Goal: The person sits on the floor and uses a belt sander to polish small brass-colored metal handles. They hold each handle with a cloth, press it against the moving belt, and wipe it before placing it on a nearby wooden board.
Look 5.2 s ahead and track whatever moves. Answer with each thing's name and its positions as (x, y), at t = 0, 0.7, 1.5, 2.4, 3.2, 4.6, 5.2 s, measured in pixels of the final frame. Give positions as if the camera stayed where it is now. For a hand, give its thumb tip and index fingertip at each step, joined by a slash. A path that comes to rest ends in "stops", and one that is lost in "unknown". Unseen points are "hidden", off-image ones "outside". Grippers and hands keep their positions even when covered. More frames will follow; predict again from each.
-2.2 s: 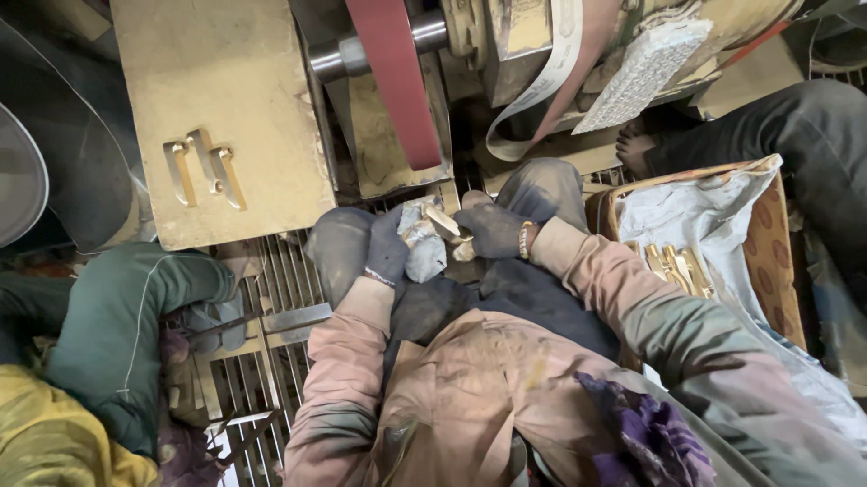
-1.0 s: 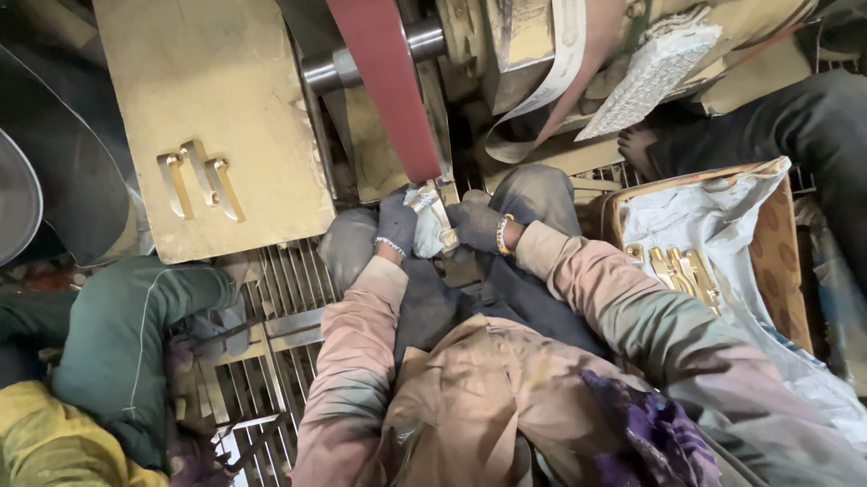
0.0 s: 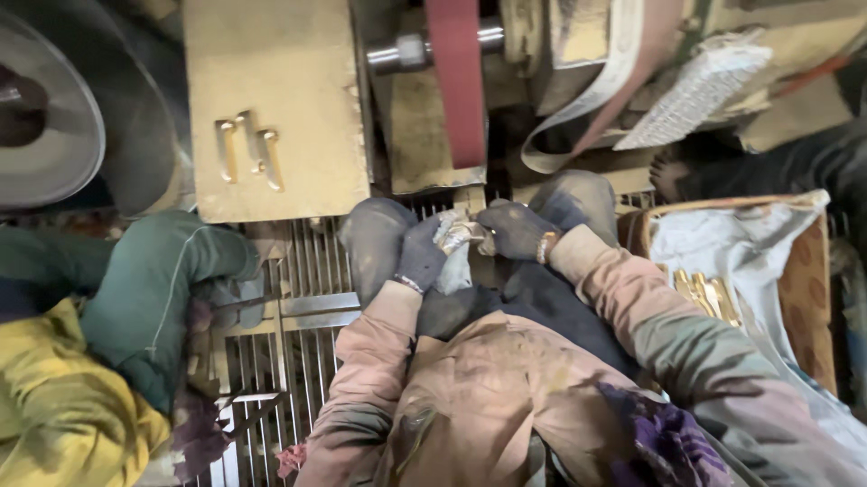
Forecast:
brass lever handle: (465, 230) (331, 207) (272, 110) (290, 101) stops
brass lever handle: (270, 160) (270, 160) (270, 160) (270, 160) (265, 190) (489, 283) (490, 271)
pale blue-grey cloth rag: (452, 260) (347, 251) (312, 148) (316, 189) (293, 230) (393, 330) (392, 309)
left hand: (461, 234)/(456, 213) (313, 236)/(320, 219) (286, 137)/(284, 134) (275, 169)/(275, 155) (270, 216)/(264, 211) (397, 319)/(373, 276) (400, 311)/(388, 282)
right hand: (479, 249)/(471, 223) (478, 261)/(473, 241) (477, 262)/(476, 240) (472, 261)/(474, 245) (473, 258)/(472, 238) (520, 293)/(502, 269) (520, 267)/(505, 248)

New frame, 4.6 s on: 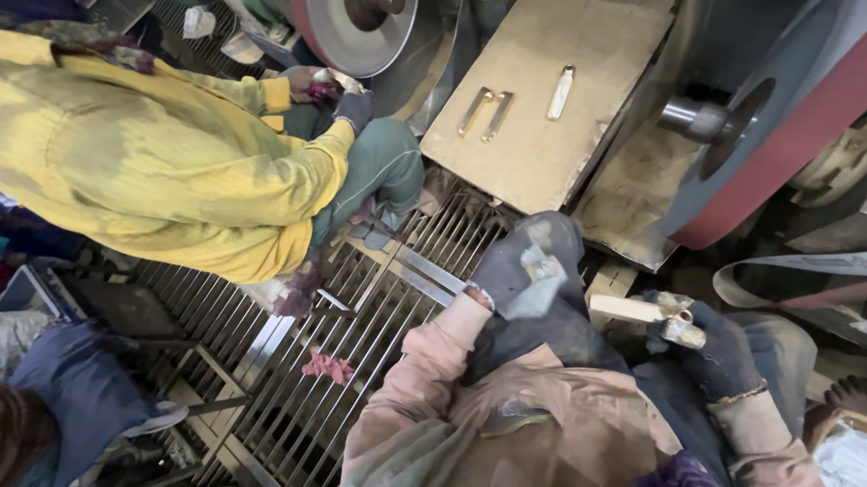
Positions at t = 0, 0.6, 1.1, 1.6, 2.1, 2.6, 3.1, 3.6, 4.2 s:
brass lever handle: (631, 310) (639, 302) (627, 290) (642, 253) (638, 241) (626, 246) (641, 240) (654, 305) (651, 320)
pale blue-grey cloth rag: (538, 284) (547, 268) (572, 294) (589, 260) (590, 249) (576, 253) (590, 249) (596, 316) (600, 322)
left hand: (553, 276)/(551, 234) (551, 275)/(562, 246) (586, 287)/(601, 271) (606, 254)/(617, 236) (605, 232)/(613, 222) (591, 228)/(595, 223) (604, 228)/(612, 224) (597, 280)/(610, 261) (603, 286)/(614, 260)
right hand: (661, 333)/(656, 305) (675, 314)/(669, 291) (661, 309)/(649, 285) (672, 276)/(671, 258) (672, 253)/(667, 244) (663, 250)/(657, 248) (681, 256)/(675, 248) (685, 320)/(692, 292) (661, 353)/(668, 315)

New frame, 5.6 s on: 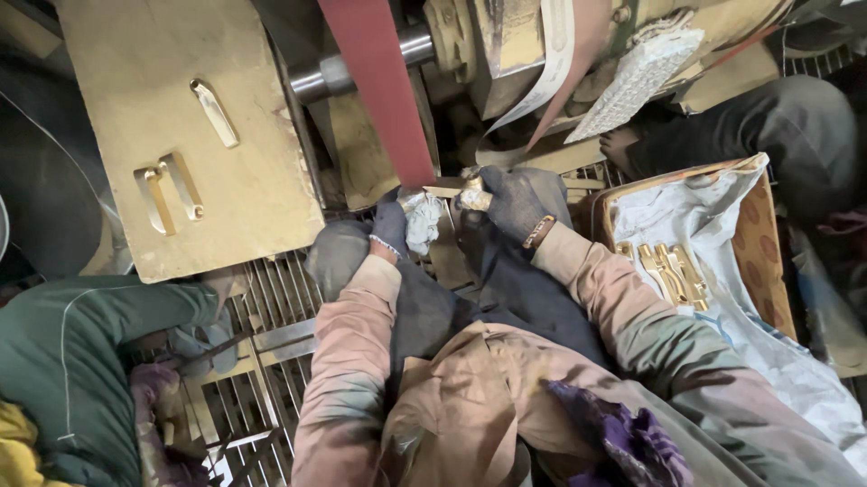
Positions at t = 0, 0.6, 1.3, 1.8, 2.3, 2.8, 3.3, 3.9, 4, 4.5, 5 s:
brass lever handle: (442, 191) (425, 189) (425, 191) (437, 186) (429, 185) (429, 187) (434, 183) (429, 190) (430, 184) (460, 220) (464, 241)
pale blue-grey cloth rag: (423, 222) (412, 220) (413, 220) (424, 216) (417, 216) (419, 217) (424, 216) (417, 217) (418, 213) (424, 254) (427, 285)
left hand: (410, 192)/(419, 188) (404, 188)/(412, 194) (401, 188)/(412, 188) (420, 190)/(422, 186) (400, 187)/(413, 183) (404, 187)/(413, 182) (414, 189)/(420, 185) (405, 185)/(415, 183) (408, 184)/(418, 180) (425, 230)/(429, 210) (433, 268)/(439, 237)
right hand: (468, 192)/(473, 178) (454, 187)/(459, 181) (454, 190)/(461, 184) (453, 183)/(459, 175) (455, 182)/(460, 185) (455, 185)/(458, 184) (452, 177)/(456, 179) (449, 180)/(452, 183) (450, 177)/(450, 179) (495, 218)/(486, 202) (501, 238)/(488, 216)

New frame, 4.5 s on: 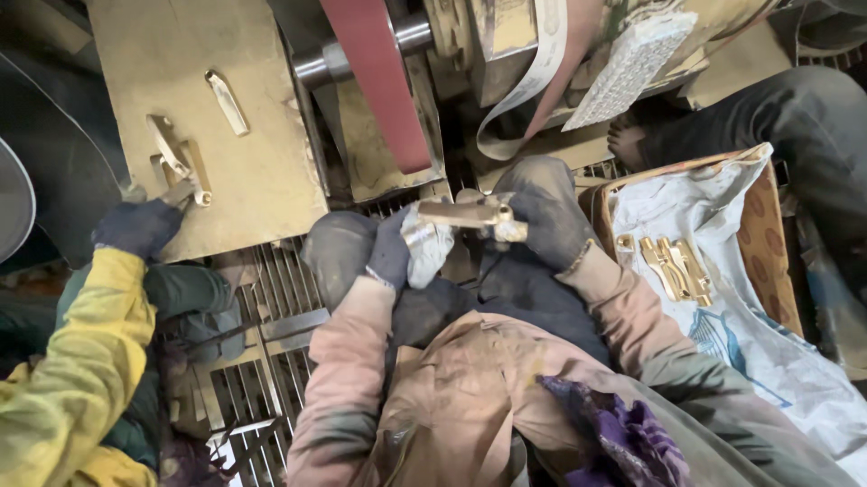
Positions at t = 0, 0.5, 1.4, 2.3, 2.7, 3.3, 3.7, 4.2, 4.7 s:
brass lever handle: (461, 214) (464, 233) (460, 235) (441, 218) (433, 204) (434, 207) (442, 220) (438, 216) (427, 199)
pale blue-grey cloth rag: (425, 248) (427, 277) (424, 274) (421, 247) (417, 223) (421, 222) (422, 250) (422, 254) (406, 244)
left hand: (426, 223)/(431, 205) (433, 260)/(439, 229) (429, 259)/(433, 228) (422, 227)/(423, 206) (418, 194)/(419, 188) (421, 194)/(422, 189) (431, 230)/(428, 205) (425, 236)/(415, 207) (398, 218)/(398, 199)
right hand: (494, 211)/(485, 195) (499, 230)/(486, 208) (489, 244)/(476, 211) (454, 255)/(458, 230) (435, 240)/(444, 217) (445, 237)/(437, 227) (451, 239)/(450, 219) (457, 234)/(450, 208) (458, 199)/(445, 177)

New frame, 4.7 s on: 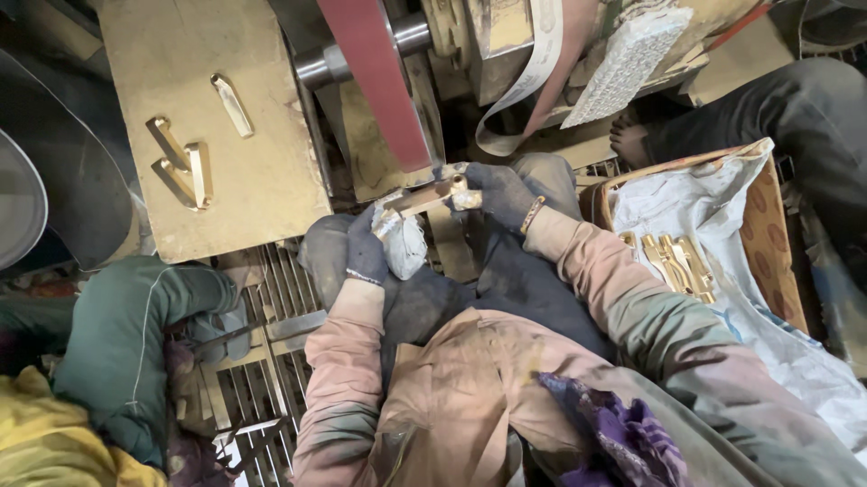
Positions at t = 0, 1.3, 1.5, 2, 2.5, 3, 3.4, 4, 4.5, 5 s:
brass lever handle: (424, 198) (440, 210) (445, 217) (451, 219) (449, 220) (429, 225) (421, 225) (423, 224) (424, 227) (409, 232)
pale blue-grey cloth rag: (404, 243) (419, 275) (427, 286) (431, 287) (427, 287) (401, 264) (402, 260) (403, 257) (402, 261) (383, 267)
left hand: (396, 217)/(396, 198) (418, 245)/(426, 238) (429, 257)/(437, 250) (437, 264)/(444, 250) (429, 263)/(433, 244) (399, 243)/(403, 223) (393, 230)/(398, 209) (394, 226)/(399, 207) (392, 224)/(399, 211) (353, 232)/(362, 215)
right hand: (455, 198)/(442, 176) (461, 192)/(441, 165) (461, 208)/(439, 178) (466, 195)/(440, 173) (469, 190)/(442, 173) (460, 228)/(438, 216) (456, 261)/(429, 229) (456, 262)/(428, 230) (453, 257)/(431, 229) (454, 255)/(437, 233)

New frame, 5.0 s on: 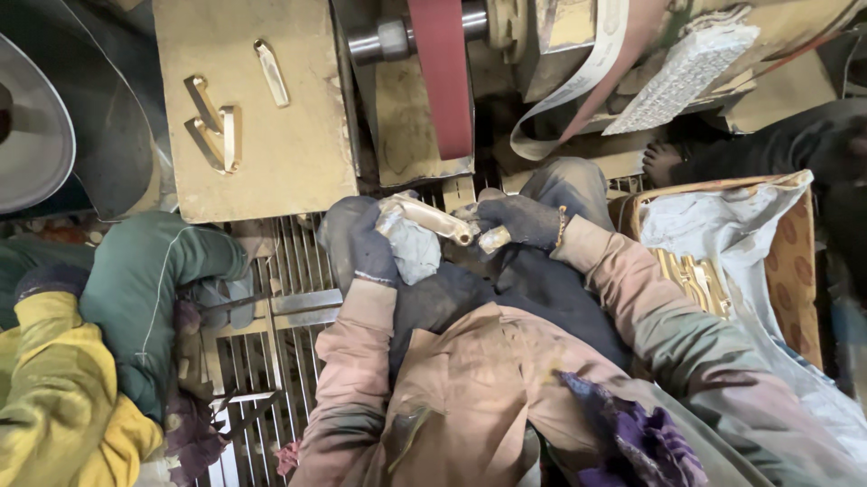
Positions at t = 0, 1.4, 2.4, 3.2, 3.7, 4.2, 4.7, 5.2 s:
brass lever handle: (433, 219) (301, 124) stops
brass lever handle: (228, 139) (228, 139) (228, 139) (219, 133) (238, 165) (264, 203) (284, 239) (367, 249)
pale blue-grey cloth rag: (412, 248) (317, 190) (330, 265) hidden hidden hidden (312, 282) (349, 307)
left hand: (388, 209)/(398, 194) (290, 168)/(302, 160) (322, 248)/(313, 233) (239, 164)/(222, 149) (256, 198)/(245, 186) (289, 227)/(271, 229) (295, 265)/(295, 257) (348, 286)/(351, 267)
right hand: (483, 245)/(468, 222) (478, 241)/(472, 233) (479, 241)/(468, 242) (468, 239)/(464, 228) (463, 236)/(457, 228) (470, 247)/(471, 242) (465, 245)/(458, 236) (462, 229)/(449, 228)

